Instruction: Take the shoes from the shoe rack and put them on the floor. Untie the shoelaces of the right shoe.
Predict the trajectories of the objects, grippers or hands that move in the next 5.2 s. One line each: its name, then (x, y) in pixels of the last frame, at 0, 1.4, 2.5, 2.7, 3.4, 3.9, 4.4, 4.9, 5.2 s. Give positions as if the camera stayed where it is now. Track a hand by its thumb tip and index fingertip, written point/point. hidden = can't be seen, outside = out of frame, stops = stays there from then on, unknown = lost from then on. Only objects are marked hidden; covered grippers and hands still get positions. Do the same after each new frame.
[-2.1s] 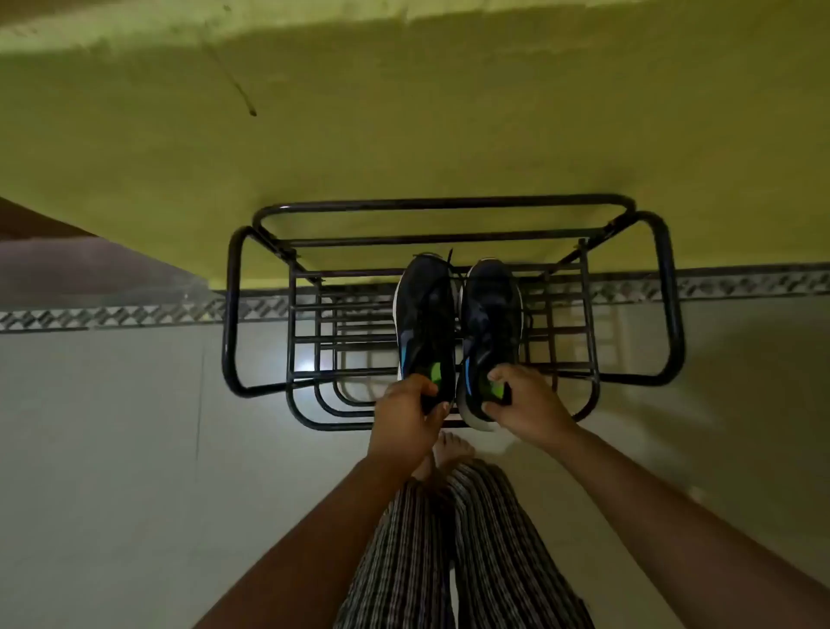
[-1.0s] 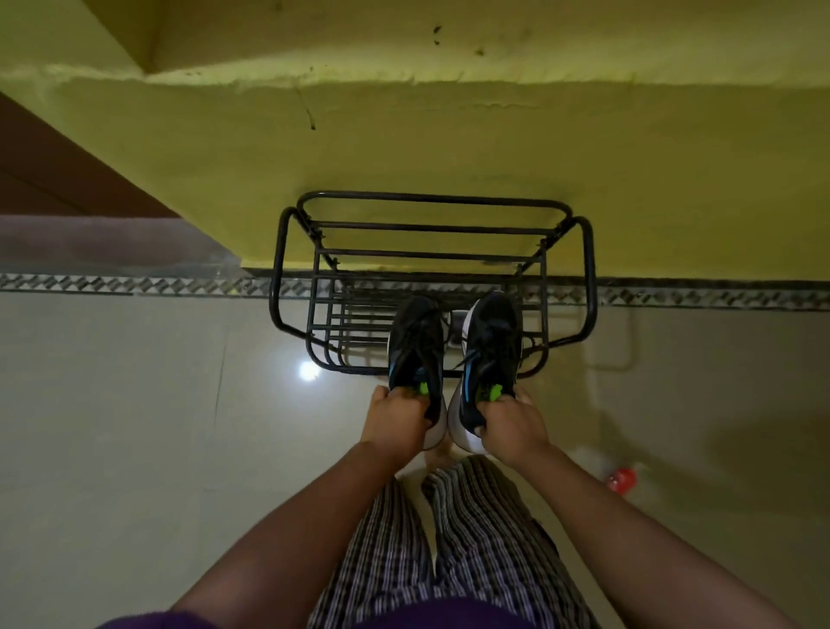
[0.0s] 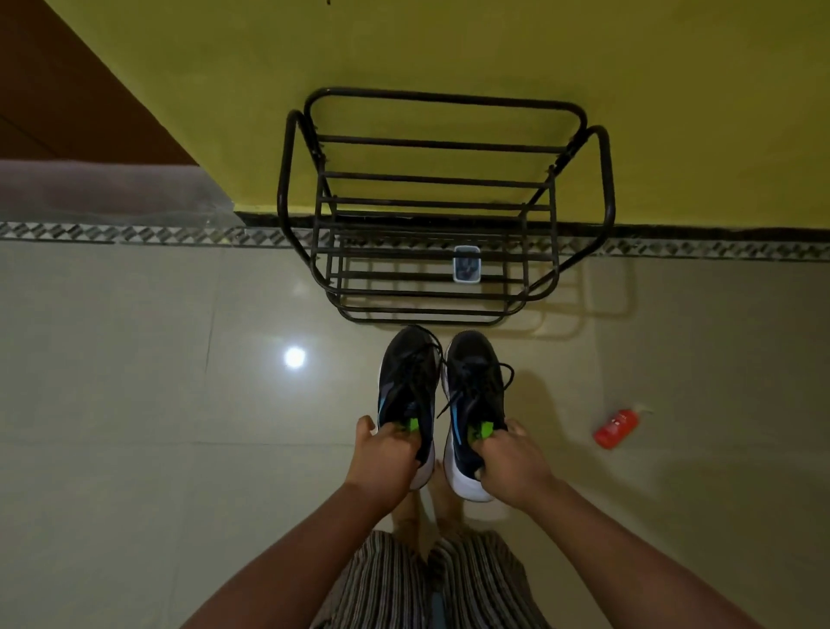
black sneaker with green insole: (409, 399) (412, 361) (408, 356) (409, 357) (402, 357) stops
black sneaker with green insole: (475, 411) (445, 379) (442, 388) (442, 387) (441, 386) (442, 380) (442, 377) (444, 389) (447, 397)
left hand: (408, 466)/(412, 452) (418, 412)/(416, 407) (419, 408)/(419, 392) (420, 407)/(417, 398) (438, 397)/(429, 384) (438, 379)/(433, 377) (432, 378)/(433, 367) (437, 381)/(432, 358) (442, 406)/(442, 384)
right hand: (484, 458)/(482, 452) (444, 409)/(444, 405) (445, 410)/(446, 401) (443, 413)/(447, 405) (436, 385)/(439, 378) (456, 373)/(452, 371) (454, 372)/(449, 364) (440, 375)/(443, 382) (448, 391)/(445, 387)

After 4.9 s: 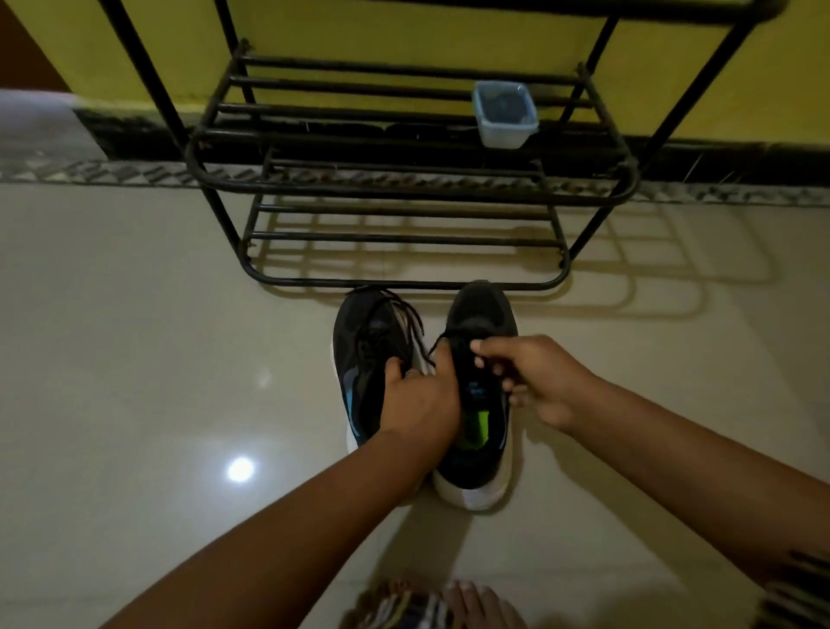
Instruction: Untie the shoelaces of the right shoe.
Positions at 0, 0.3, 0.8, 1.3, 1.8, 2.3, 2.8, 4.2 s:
black sneaker with green insole: (477, 393) (489, 413) (484, 416) (482, 415) (481, 416) (475, 415) (478, 416) (482, 418)
left hand: (455, 380)/(440, 323) (478, 438)/(469, 382) (506, 487)/(501, 454) (505, 502)/(503, 478) (496, 499)/(491, 465) (497, 497)/(494, 460) (485, 482)/(504, 439) (489, 485)/(511, 446)
right hand: (466, 348)/(477, 362) (490, 393)/(482, 383) (496, 406)/(484, 378) (495, 361)/(493, 363) (498, 371)/(498, 382) (487, 408)/(486, 397) (509, 362)/(493, 352) (503, 388)/(503, 395)

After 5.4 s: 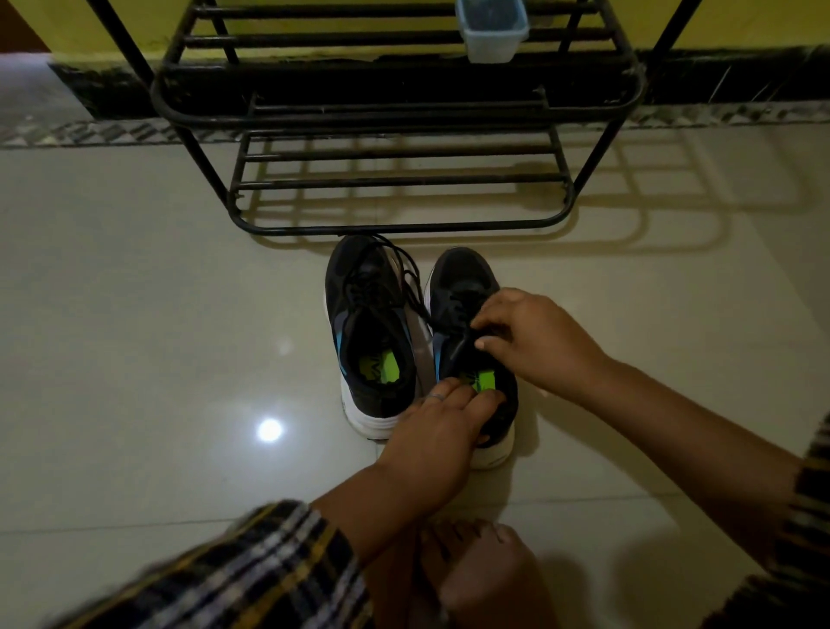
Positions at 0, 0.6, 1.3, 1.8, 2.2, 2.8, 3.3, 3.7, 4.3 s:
left hand: (476, 426)/(496, 388) (478, 434)/(496, 400) (482, 438)/(495, 402) (475, 441)/(494, 408) (476, 453)/(491, 410) (478, 441)/(491, 414) (476, 447)/(487, 413) (477, 451)/(485, 411) (472, 455)/(484, 416)
right hand: (475, 334)/(468, 317) (483, 334)/(489, 332) (483, 350)/(482, 330) (522, 306)/(515, 305) (493, 376)/(489, 347) (538, 305)/(541, 302) (480, 338)/(478, 311) (485, 351)/(492, 344) (541, 308)/(532, 324)

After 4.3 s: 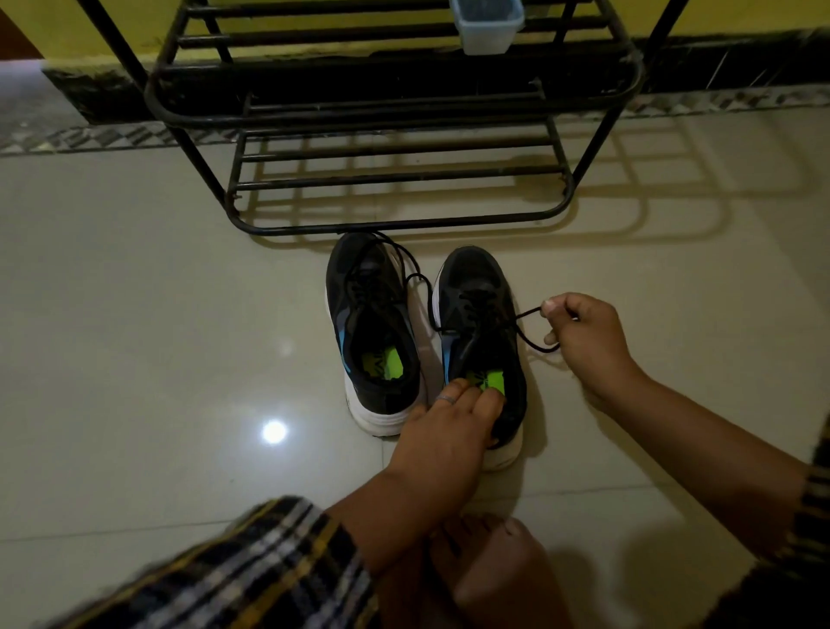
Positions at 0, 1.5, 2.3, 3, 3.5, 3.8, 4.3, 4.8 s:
left hand: (478, 449)/(489, 410) (483, 445)/(486, 407) (479, 446)/(490, 403) (480, 445)/(492, 405) (482, 444)/(493, 405) (484, 431)/(495, 401) (482, 438)/(495, 403) (485, 430)/(492, 401)
right hand: (543, 300)/(535, 317) (512, 330)/(501, 306) (504, 348)/(483, 326) (509, 355)/(481, 320) (485, 330)/(486, 327) (487, 331)/(481, 304) (479, 325)/(480, 309) (478, 305)/(482, 323)

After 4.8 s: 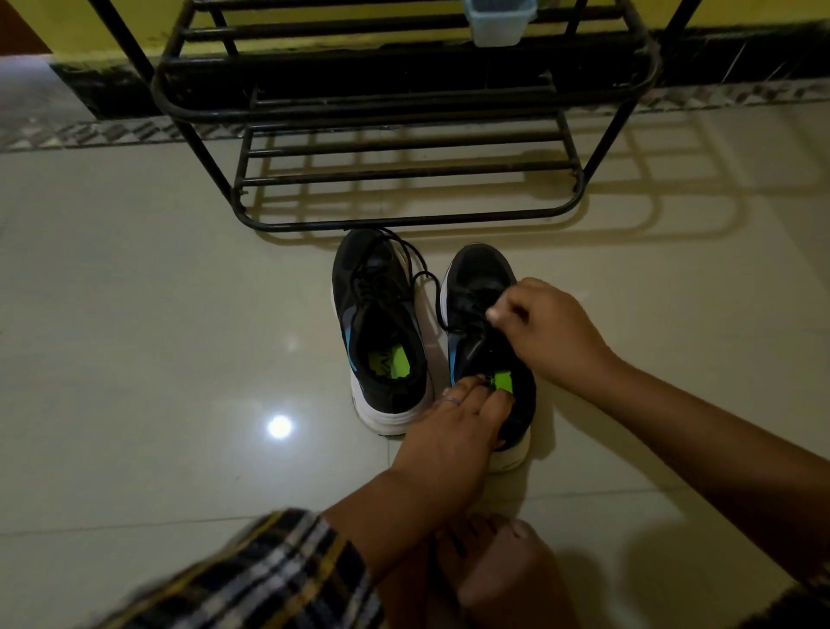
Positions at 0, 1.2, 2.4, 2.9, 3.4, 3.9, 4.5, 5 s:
left hand: (493, 431)/(500, 401) (490, 432)/(503, 404) (488, 443)/(499, 403) (492, 417)/(504, 381) (490, 423)/(501, 387) (489, 425)/(501, 389) (490, 434)/(497, 400) (483, 433)/(492, 403)
right hand: (487, 304)/(491, 321) (506, 245)/(505, 257) (515, 365)/(493, 328) (507, 372)/(488, 336) (509, 375)/(502, 348) (550, 290)/(553, 296) (496, 322)/(495, 326) (536, 321)/(549, 298)

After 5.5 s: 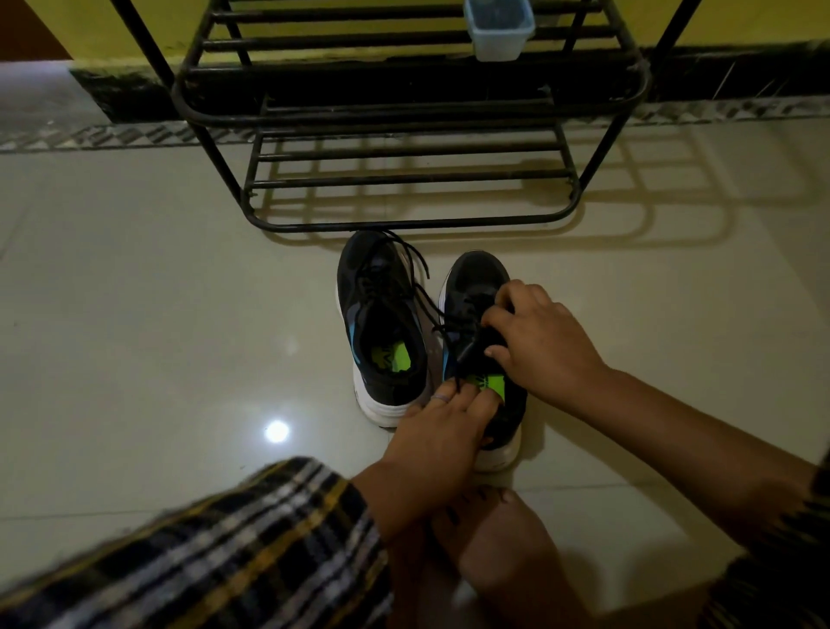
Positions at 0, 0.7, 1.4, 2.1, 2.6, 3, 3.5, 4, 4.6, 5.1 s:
right hand: (482, 345)/(484, 315) (566, 295)/(558, 303) (500, 339)/(512, 334) (511, 333)/(500, 292) (504, 337)/(485, 308) (494, 329)/(476, 313) (490, 310)/(487, 309) (493, 333)/(488, 325) (485, 328)/(478, 312) (499, 275)/(492, 276)

